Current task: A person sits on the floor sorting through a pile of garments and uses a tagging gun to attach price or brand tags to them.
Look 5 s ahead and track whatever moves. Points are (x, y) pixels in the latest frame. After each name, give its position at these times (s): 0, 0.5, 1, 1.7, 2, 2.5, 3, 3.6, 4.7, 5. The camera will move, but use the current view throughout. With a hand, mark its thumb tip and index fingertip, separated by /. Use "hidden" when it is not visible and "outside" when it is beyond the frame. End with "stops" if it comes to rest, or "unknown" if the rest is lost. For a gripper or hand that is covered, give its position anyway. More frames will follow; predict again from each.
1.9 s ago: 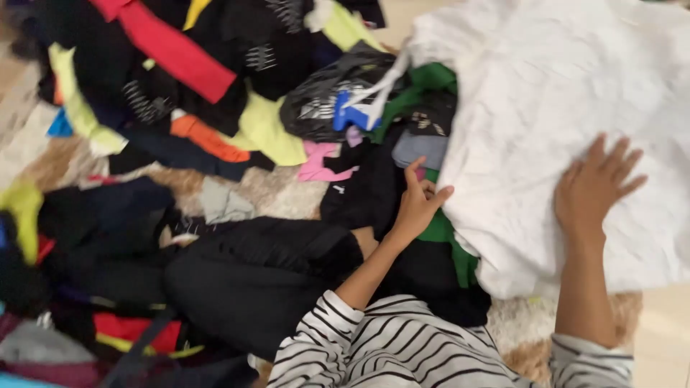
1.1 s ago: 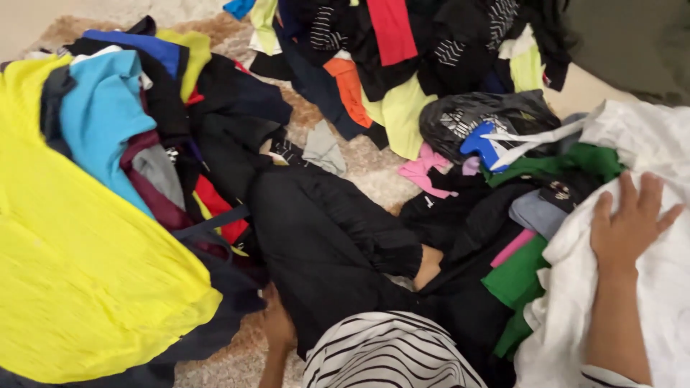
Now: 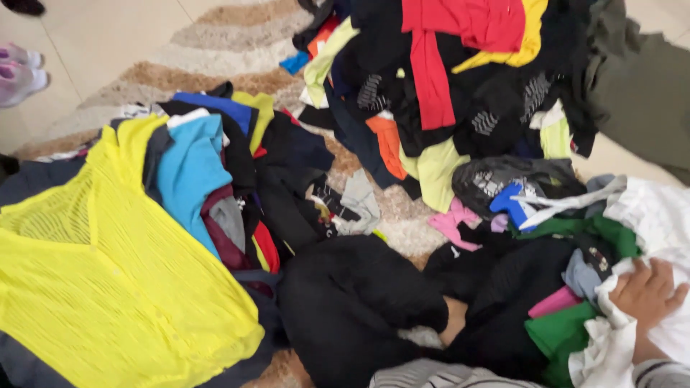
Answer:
red long-sleeved top with rhinestones: (453, 22) (453, 22) (453, 22) (453, 22) (453, 22) (453, 22) (453, 22) outside (441, 142) (417, 221)
right hand: (634, 271)/(640, 257) (626, 269)/(635, 253) (619, 271)/(632, 255) (583, 312)/(592, 288) (596, 312)/(605, 292) (512, 139)/(507, 121) (460, 65)/(466, 42) (481, 48)/(492, 26) (400, 254)/(398, 249) (419, 311)/(417, 310)

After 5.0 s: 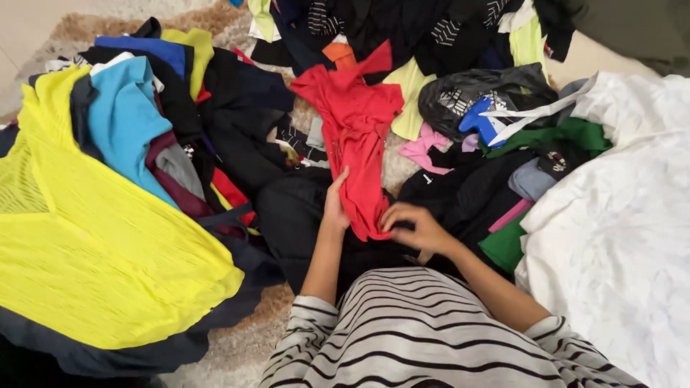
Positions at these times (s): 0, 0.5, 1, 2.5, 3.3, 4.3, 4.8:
red long-sleeved top with rhinestones: (356, 135) (376, 213) (390, 192) (383, 219) (333, 184) (348, 200) (352, 203)
left hand: (349, 163)/(360, 165) (343, 221)/(352, 209) (255, 208)/(287, 177) (330, 215)/(334, 213) (283, 209)/(251, 201) (275, 228)/(252, 209) (315, 152)/(311, 145)
right hand: (386, 232)/(384, 232) (409, 177)/(400, 174) (484, 146)/(453, 146) (455, 199)/(464, 205) (400, 183)/(413, 166) (435, 204)/(439, 200) (415, 155)/(418, 148)

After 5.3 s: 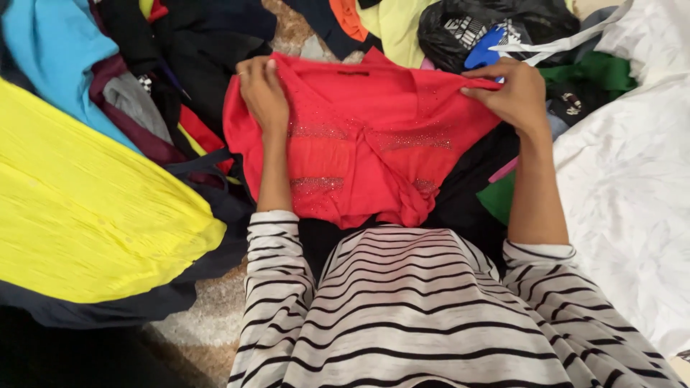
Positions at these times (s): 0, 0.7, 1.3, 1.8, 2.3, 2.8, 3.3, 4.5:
red long-sleeved top with rhinestones: (356, 145) (343, 149) (340, 152) (355, 145) (343, 148) (336, 148) (336, 148) (328, 155)
black-and-white striped tag: hidden hidden hidden hidden (471, 65) (451, 118) (415, 158) (428, 174)
left hand: (267, 61)/(272, 62) (409, 97)/(408, 93) (378, 147)/(377, 139) (386, 139)/(363, 155) (407, 142)/(381, 108) (405, 154)/(393, 121) (396, 156)/(393, 128) (364, 119)/(368, 120)
right hand: (462, 90)/(465, 73) (442, 124)/(441, 113) (478, 53)/(475, 48) (467, 35)/(463, 33) (493, 70)/(499, 77) (469, 112)/(470, 117) (416, 126)/(422, 117) (418, 156)/(421, 149)

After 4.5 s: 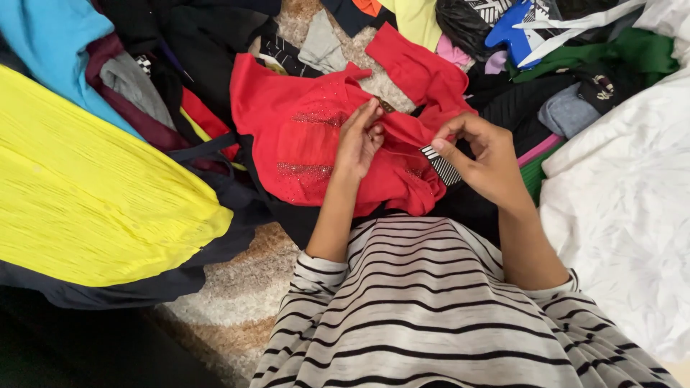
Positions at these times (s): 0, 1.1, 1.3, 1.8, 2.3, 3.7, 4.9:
red long-sleeved top with rhinestones: (334, 140) (331, 138) (329, 140) (335, 142) (349, 143) (335, 140) (334, 143)
black-and-white striped tag: (441, 163) (435, 154) (436, 141) (440, 140) hidden hidden hidden
left hand: (374, 102)/(378, 102) (374, 114)/(377, 113) (386, 124)/(385, 121) (393, 129)/(392, 126) (365, 135)/(363, 126) (372, 115)/(372, 120) (386, 128)/(380, 127)
right hand: (431, 143)/(435, 136) (429, 128)/(423, 132) (412, 125)/(403, 118) (402, 125)/(404, 124) (601, 48)/(604, 38) (399, 121)/(399, 100) (400, 119)/(397, 111)

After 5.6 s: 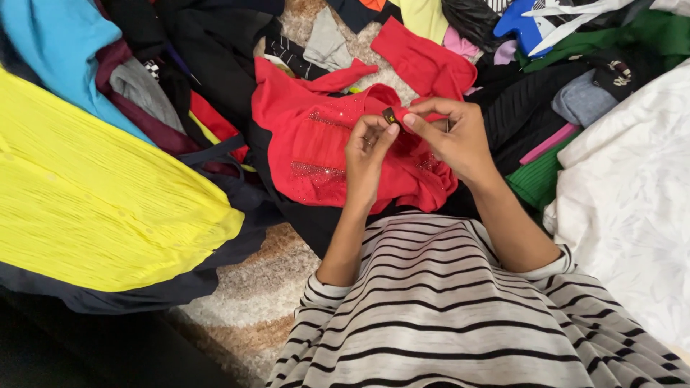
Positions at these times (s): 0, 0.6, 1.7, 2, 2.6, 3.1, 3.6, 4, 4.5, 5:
black-and-white striped tag: hidden hidden hidden hidden (426, 148) (400, 150) (412, 121) (411, 130) (428, 138) (432, 140)
left hand: (395, 126)/(389, 123) (385, 121)/(394, 99) (411, 143)/(410, 137) (395, 130)/(396, 137) (394, 129)/(398, 124) (403, 134)/(397, 119) (395, 124)/(387, 108) (402, 130)/(395, 111) (405, 134)/(400, 116) (406, 135)/(401, 117)
right hand: (412, 119)/(408, 111) (406, 127)/(400, 124) (411, 127)/(408, 118) (444, 91)/(422, 79) (400, 120)/(411, 108) (411, 131)/(409, 99) (430, 128)/(432, 104) (409, 126)/(412, 111) (414, 123)/(408, 103) (400, 135)/(402, 110)

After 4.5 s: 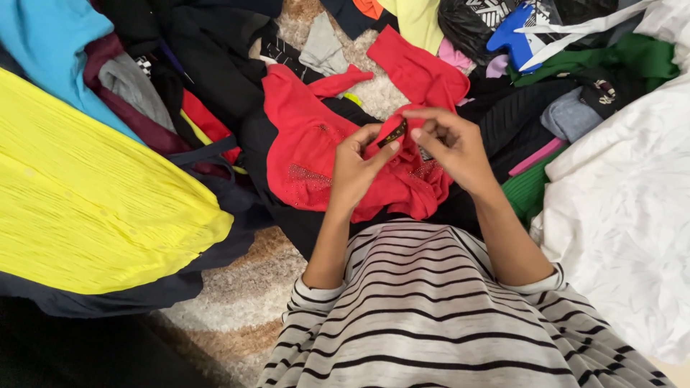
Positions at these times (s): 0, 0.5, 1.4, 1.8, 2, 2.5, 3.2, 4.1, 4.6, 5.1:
red long-sleeved top with rhinestones: (343, 151) (343, 153) (344, 155) (344, 153) (342, 153) (353, 147) (364, 151) (359, 149) stops
blue tagging gun: (513, 37) (513, 37) (513, 37) (513, 37) (513, 37) (513, 37) (511, 26) (449, 140) (443, 142) (444, 149)
black-and-white striped tag: (425, 149) (428, 151) (430, 140) (406, 142) (404, 145) (401, 149) (402, 145) (394, 120) (394, 125) (403, 147)
left hand: (402, 144)/(397, 126) (403, 145)/(399, 127) (385, 130)/(389, 130) (385, 132)/(390, 126) (384, 132)/(388, 124) (396, 141)/(386, 128) (390, 138)/(385, 129) (394, 118)/(382, 104) (396, 125)/(384, 110) (383, 125)/(389, 121)
right hand: (411, 133)/(406, 113) (397, 145)/(400, 121) (408, 133)/(406, 136) (407, 138)/(403, 109) (402, 140)/(402, 117) (420, 111)/(417, 99) (510, 59)/(523, 25) (414, 148)/(422, 152) (407, 148)/(417, 155) (409, 159)/(407, 128)

